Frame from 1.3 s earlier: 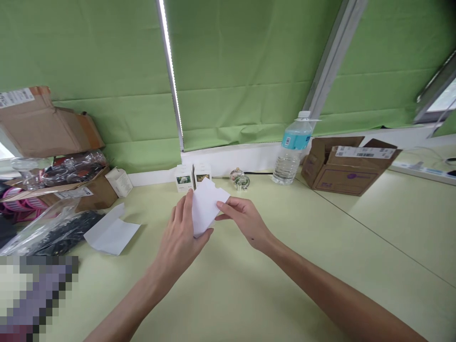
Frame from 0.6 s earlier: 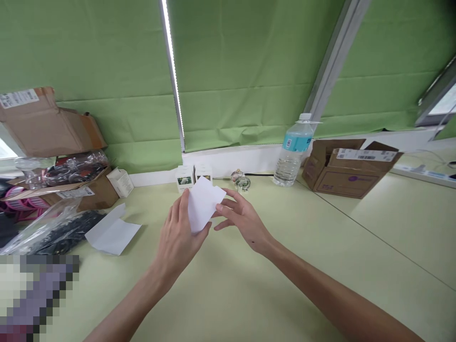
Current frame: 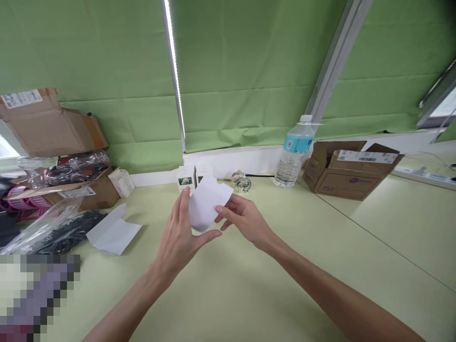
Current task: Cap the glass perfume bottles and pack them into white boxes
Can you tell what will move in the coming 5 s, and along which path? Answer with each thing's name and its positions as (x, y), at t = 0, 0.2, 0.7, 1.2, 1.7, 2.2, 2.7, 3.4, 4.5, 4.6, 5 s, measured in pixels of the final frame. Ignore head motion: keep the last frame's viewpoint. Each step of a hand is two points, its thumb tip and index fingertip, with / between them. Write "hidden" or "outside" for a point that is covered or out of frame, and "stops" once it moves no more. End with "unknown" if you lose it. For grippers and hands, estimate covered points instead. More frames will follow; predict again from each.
folded white paper liner: (208, 202) (222, 181) (219, 184) (215, 195) (216, 198) (210, 203) (211, 207) (211, 207) hidden hidden hidden
small white perfume box with printed text: hidden (204, 216) (206, 218) (212, 223) (212, 223) (212, 222) (212, 221) (212, 219) (212, 217) (212, 217) (205, 211)
left hand: (215, 227)/(188, 189) (194, 209)/(185, 189) (201, 216)/(200, 202) (205, 221)/(200, 212) (205, 219)/(200, 214) (204, 218)/(200, 209) (203, 218)/(199, 204) (202, 216)/(206, 213) (205, 216)/(204, 202) (205, 217)/(197, 196) (202, 223)/(202, 214)
right hand: (220, 207)/(215, 200) (235, 187)/(230, 182) (232, 187)/(229, 178) (229, 197)/(223, 185) (229, 200)/(220, 187) (225, 204)/(215, 194) (221, 212)/(212, 201) (221, 215)/(218, 216) (227, 202)/(222, 198) (238, 190)/(231, 186) (255, 192)/(252, 190)

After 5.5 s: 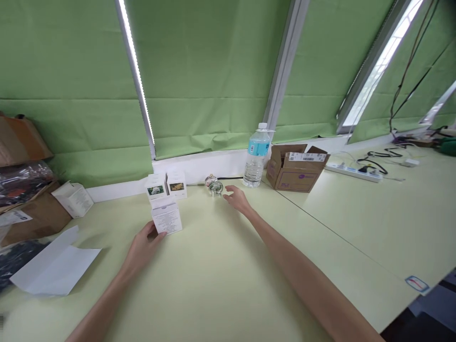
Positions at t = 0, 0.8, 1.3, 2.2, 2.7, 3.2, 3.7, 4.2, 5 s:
round glass perfume bottle: (217, 188) (214, 190) (214, 205) (213, 222) (209, 220) (208, 221) (207, 221) stops
left hand: (165, 232)/(165, 222) (152, 226)/(149, 224) (182, 241)/(176, 253) (209, 225)/(205, 216) (206, 225)/(206, 219) stops
right hand: (226, 196)/(225, 188) (220, 190)/(217, 185) (221, 206)/(217, 200) (225, 219)/(221, 220) (213, 207)/(210, 206) (211, 208)/(206, 209) (209, 210)/(208, 213) (208, 210)/(211, 214) (211, 217)/(210, 220)

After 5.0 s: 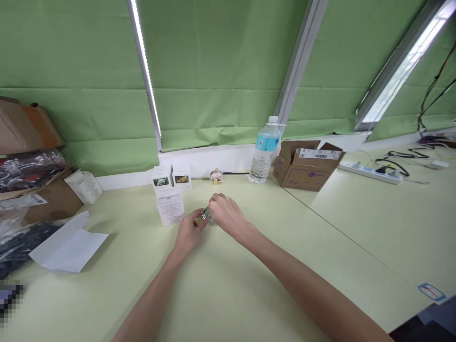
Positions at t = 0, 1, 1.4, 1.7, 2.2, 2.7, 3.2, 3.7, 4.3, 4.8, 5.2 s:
small white perfume box with printed text: (170, 208) (170, 208) (170, 208) (170, 208) (170, 208) (170, 208) (170, 208) (170, 208) (173, 208) (187, 214) (198, 222)
round glass perfume bottle: (208, 214) (210, 215) (212, 212) (210, 212) (213, 214) (211, 215) (213, 215) (211, 215) (212, 215) (208, 196) (195, 200)
silver perfume cap: hidden hidden (219, 222) (219, 213) (218, 199) (215, 204) (216, 204) (215, 204) (215, 204) (220, 184) (210, 191)
left hand: (208, 219)/(209, 212) (209, 219)/(208, 212) (208, 218)/(209, 212) (207, 218)/(208, 213) (209, 220)/(211, 214) (208, 220)/(211, 214) (208, 220)/(210, 214) (197, 203)/(195, 200) (165, 206)/(166, 196) (179, 212)/(177, 203) (191, 220)/(188, 207)
right hand: (215, 210)/(213, 213) (214, 201)/(217, 211) (221, 216)/(228, 215) (218, 221)/(220, 218) (218, 198)/(220, 205) (215, 203)/(219, 212) (214, 211)/(216, 206) (215, 216)/(217, 213) (216, 216)/(217, 214) (213, 197)/(218, 196) (203, 204)/(205, 198)

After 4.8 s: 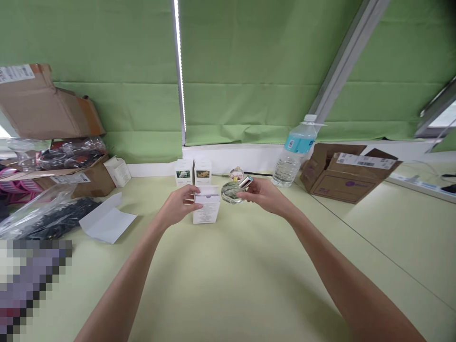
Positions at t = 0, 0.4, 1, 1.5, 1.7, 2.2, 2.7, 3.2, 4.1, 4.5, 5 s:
small white perfume box with printed text: (207, 208) (217, 218) (220, 218) stops
round glass perfume bottle: (232, 193) (220, 194) (222, 202) (224, 203) (223, 204) hidden hidden hidden hidden hidden hidden
silver perfume cap: (245, 182) (235, 188) (223, 194) (226, 196) (228, 199) hidden hidden hidden hidden hidden hidden
left hand: (202, 205)/(200, 196) (214, 213)/(211, 201) (218, 214)/(210, 204) (220, 214)/(213, 205) (220, 213)/(214, 205) (220, 213)/(214, 204) (219, 212)/(215, 202) (219, 211)/(212, 205) (221, 213)/(219, 207) (218, 205)/(220, 206) (217, 204)/(217, 197)
right hand: (238, 194)/(242, 194) (229, 200)/(230, 195) (228, 207)/(230, 204) (225, 203)/(235, 209) (227, 203)/(229, 203) (226, 205)/(229, 216) (226, 205)/(227, 215) (236, 203)/(230, 201) unknown

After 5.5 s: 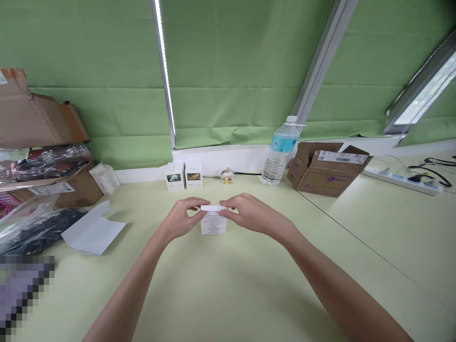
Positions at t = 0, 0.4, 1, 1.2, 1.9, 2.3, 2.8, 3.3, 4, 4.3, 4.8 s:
right hand: (224, 212)/(226, 219) (224, 211)/(230, 221) (225, 211)/(226, 215) (223, 213)/(227, 216) (224, 217)/(221, 205) (224, 217)/(220, 206) (228, 211)/(221, 207) (232, 209)/(224, 210) stops

